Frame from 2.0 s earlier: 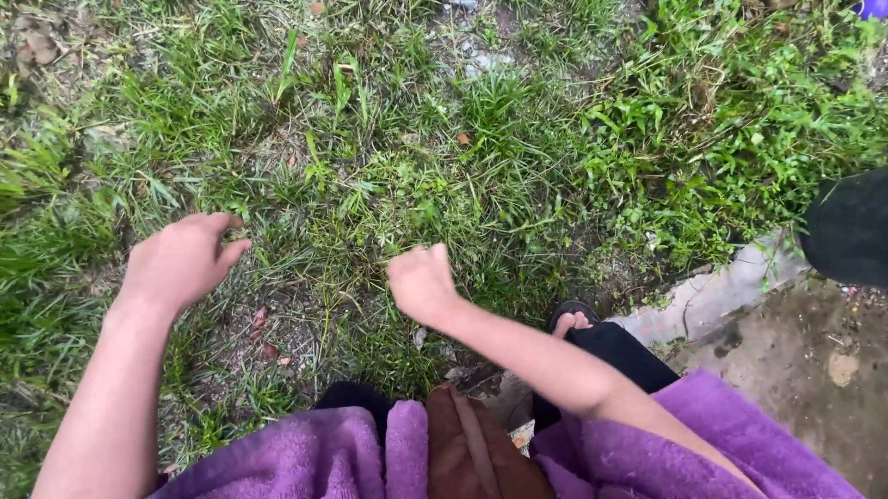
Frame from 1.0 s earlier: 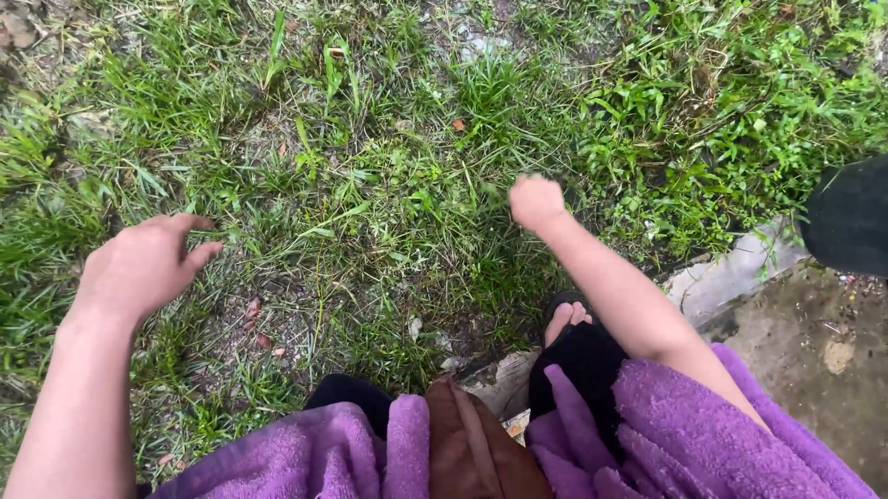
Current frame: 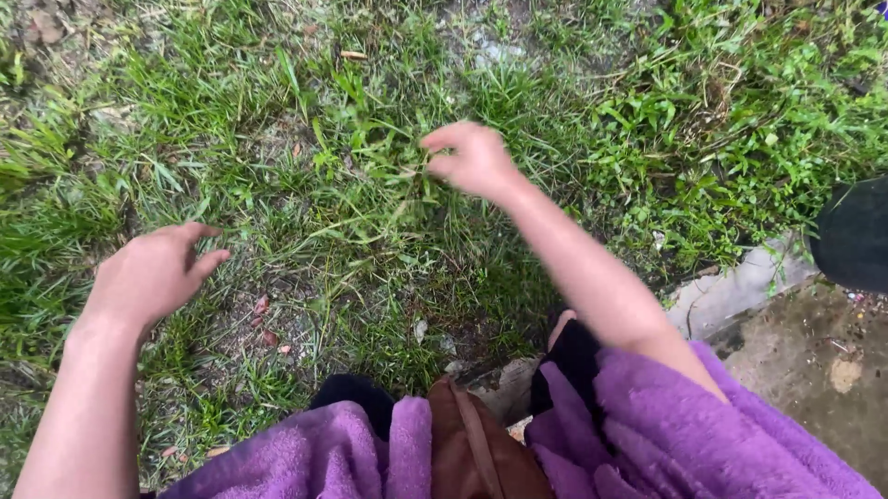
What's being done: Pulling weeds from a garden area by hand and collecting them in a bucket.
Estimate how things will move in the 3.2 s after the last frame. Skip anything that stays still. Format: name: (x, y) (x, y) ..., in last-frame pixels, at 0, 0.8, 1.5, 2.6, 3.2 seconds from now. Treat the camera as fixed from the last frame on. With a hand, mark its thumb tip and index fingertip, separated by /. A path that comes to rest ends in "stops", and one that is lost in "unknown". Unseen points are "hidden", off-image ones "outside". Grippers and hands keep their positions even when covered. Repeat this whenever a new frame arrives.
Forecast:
left hand: (232, 256)/(219, 238) (248, 265)/(235, 250) (186, 311)/(167, 294) (279, 220)/(273, 206) (203, 239)/(190, 226)
right hand: (434, 167)/(418, 150) (493, 125)/(495, 102) (422, 202)/(426, 212) (487, 77)/(485, 43) (421, 71)/(407, 56)

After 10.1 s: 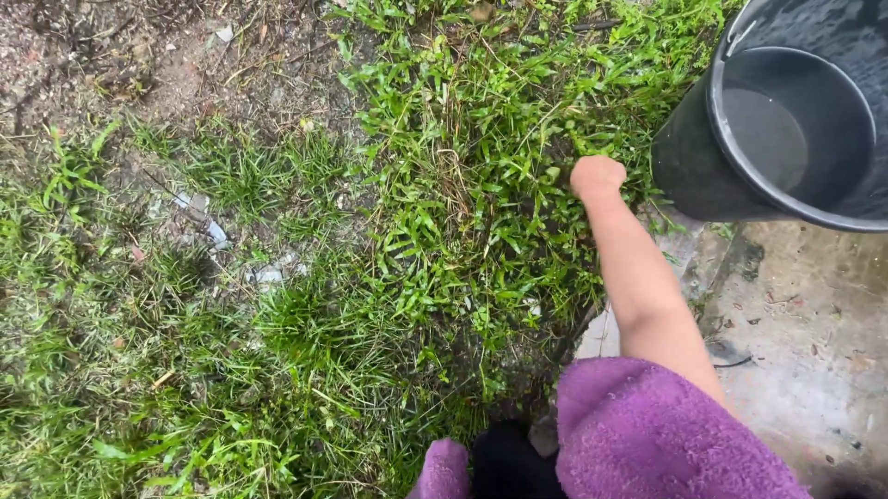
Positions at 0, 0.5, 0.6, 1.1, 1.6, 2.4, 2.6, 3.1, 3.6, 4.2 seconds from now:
right hand: (573, 176)/(589, 182) (608, 121)/(614, 145) (565, 106)/(563, 141) (200, 434)/(216, 430) (561, 169)/(595, 170) (618, 137)/(633, 142) (606, 186)/(616, 191) (608, 147)/(584, 117) (355, 310)/(339, 296) (601, 259)/(633, 267)

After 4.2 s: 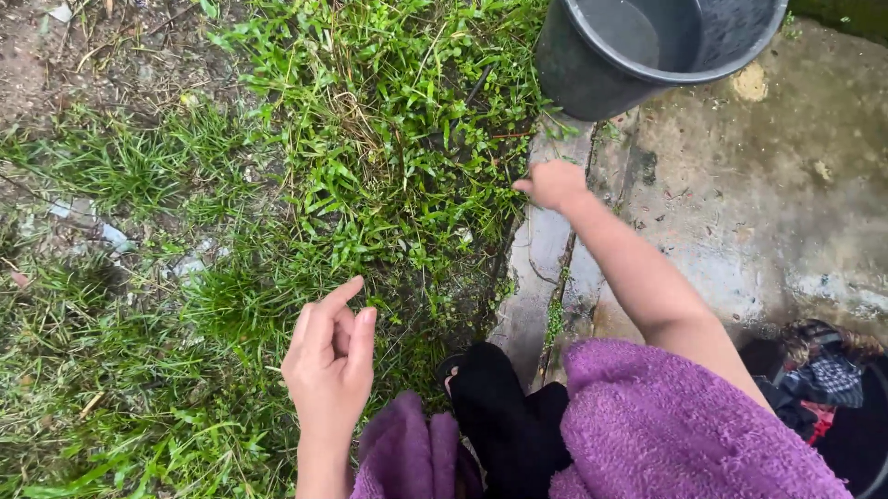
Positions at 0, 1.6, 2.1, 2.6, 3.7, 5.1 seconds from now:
small weed sprig with roots: hidden (472, 81) outside hidden hidden hidden
right hand: (510, 185)/(539, 187) (480, 92)/(491, 109) outside (197, 421)/(176, 397) outside (786, 383)/(771, 389)

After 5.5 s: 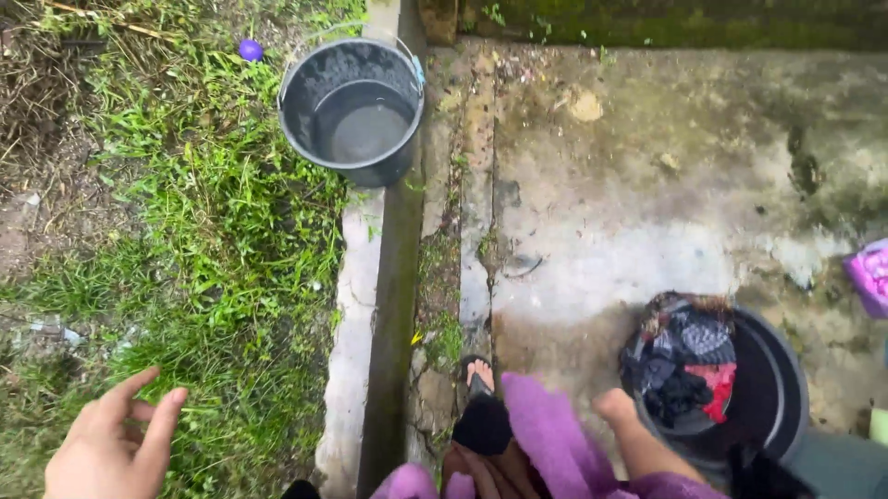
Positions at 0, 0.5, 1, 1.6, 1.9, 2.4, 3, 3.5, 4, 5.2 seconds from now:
black plastic bucket: (352, 111) (352, 111) (352, 111) (352, 111) (381, 126) (365, 101) (377, 110) (367, 188) (371, 353) (633, 190)
left hand: (186, 391)/(156, 363) (261, 337)/(240, 328) (269, 284)/(259, 289) (334, 167)/(319, 181) (355, 184)/(346, 201) (357, 165)/(328, 168) (370, 176)/(377, 191) (372, 264)/(382, 281) (377, 435)/(409, 468) (487, 264)/(472, 268)
right hand: (595, 400)/(604, 409) (616, 320)/(614, 335) (652, 272)/(654, 280) (450, 90)/(461, 98) (433, 104)/(454, 105) (384, 50)/(374, 29) (416, 70)/(425, 59) (399, 126)/(396, 111) (402, 269)/(404, 255) (643, 217)/(641, 229)

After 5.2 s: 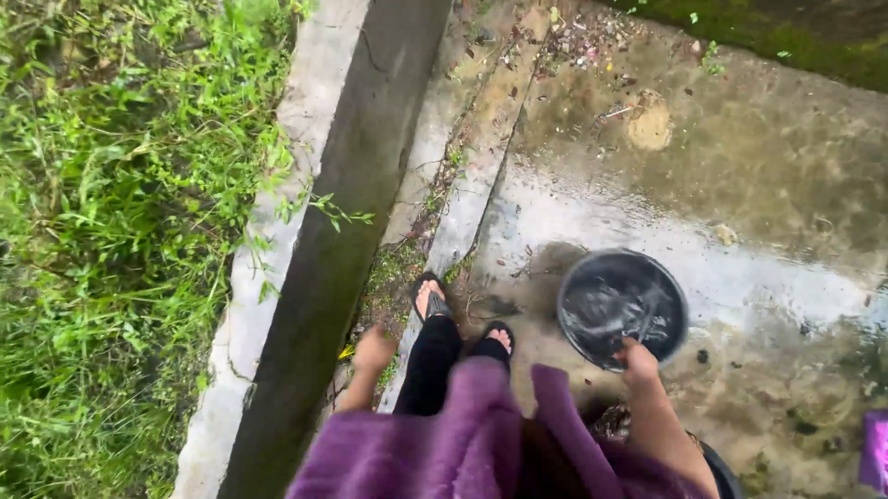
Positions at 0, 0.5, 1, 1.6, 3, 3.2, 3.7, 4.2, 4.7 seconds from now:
black plastic bucket: (622, 309) (635, 333) (653, 364) hidden hidden hidden hidden hidden hidden
tuft of fine green weeds: hidden hidden hidden hidden (244, 61) outside (240, 51) (218, 0) hidden
left hand: (405, 336)/(391, 327) (364, 321)/(364, 324) (179, 228)/(212, 225) outside outside (25, 190)/(16, 185) (97, 275)/(86, 272) (111, 234)/(106, 231) (55, 252)/(99, 260)
right hand: (625, 332)/(616, 344) (796, 256)/(786, 281) outside (298, 133)/(304, 148) (255, 84)/(268, 99) (217, 7)/(229, 29) (237, 72)/(254, 87) outside (68, 98)/(76, 97)

